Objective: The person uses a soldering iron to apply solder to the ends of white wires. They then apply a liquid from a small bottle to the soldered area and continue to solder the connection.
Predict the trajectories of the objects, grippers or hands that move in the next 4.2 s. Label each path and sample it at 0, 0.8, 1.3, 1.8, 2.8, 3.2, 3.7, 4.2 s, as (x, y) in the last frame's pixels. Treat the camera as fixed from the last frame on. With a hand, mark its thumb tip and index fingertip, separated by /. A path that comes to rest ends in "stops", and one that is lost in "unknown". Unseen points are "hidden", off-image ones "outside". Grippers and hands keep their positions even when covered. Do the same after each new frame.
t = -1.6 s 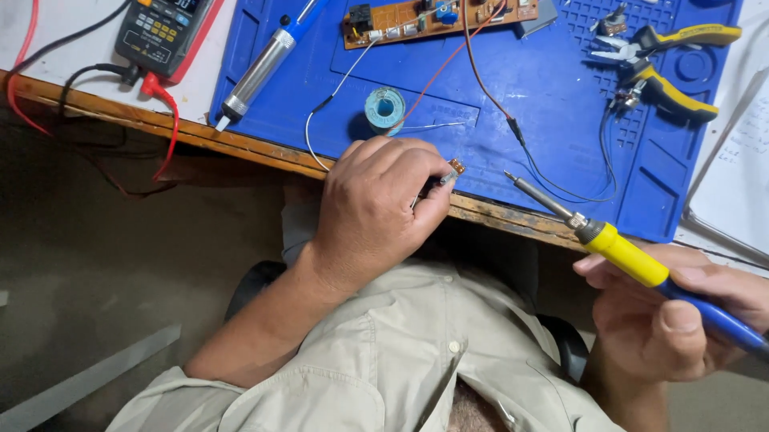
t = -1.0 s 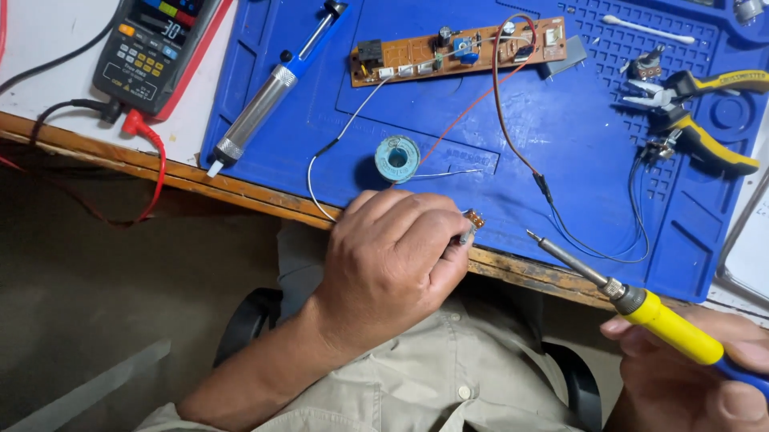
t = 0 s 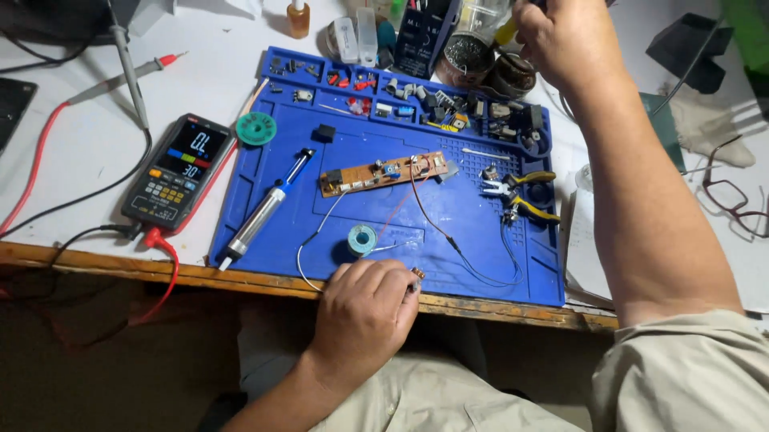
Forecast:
small potentiometer with white wires: (416, 277) (411, 268) (417, 270) (416, 280) (415, 298) (420, 305) (421, 311) (427, 318)
left hand: (410, 281)/(410, 285) (410, 275)/(408, 273) (417, 276)/(415, 273) (411, 288)/(410, 281) (411, 305)/(410, 296) (413, 312)/(416, 300) (412, 317)/(416, 305) (421, 325)/(421, 318)

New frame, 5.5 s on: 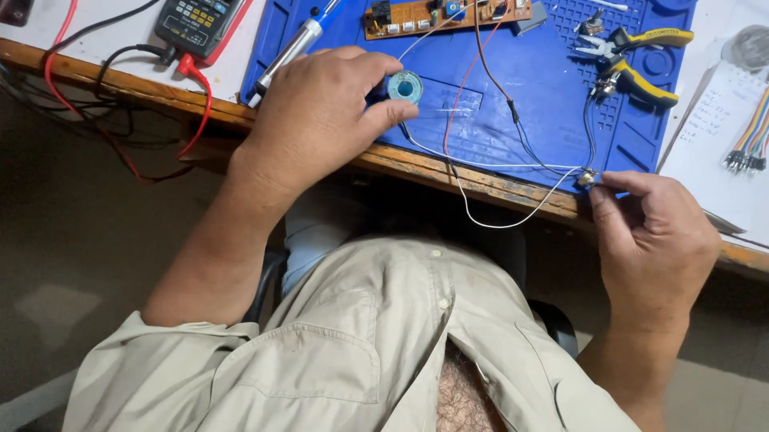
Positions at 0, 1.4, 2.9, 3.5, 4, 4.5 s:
small potentiometer with white wires: (586, 178) (589, 143) (601, 150) (596, 167) (636, 212) (694, 278)
light blue solder spool: (404, 88) hidden hidden hidden outside outside
long brown circuit board with wires: (447, 14) (447, 14) outside outside outside outside
small potentiometer with dark wires: (603, 88) (603, 88) (603, 88) (603, 88) (613, 189) hidden
right hand: (602, 185)/(608, 177) (608, 143)/(612, 133) (589, 167)/(597, 147) (584, 172)/(569, 156) outside (752, 234)/outside

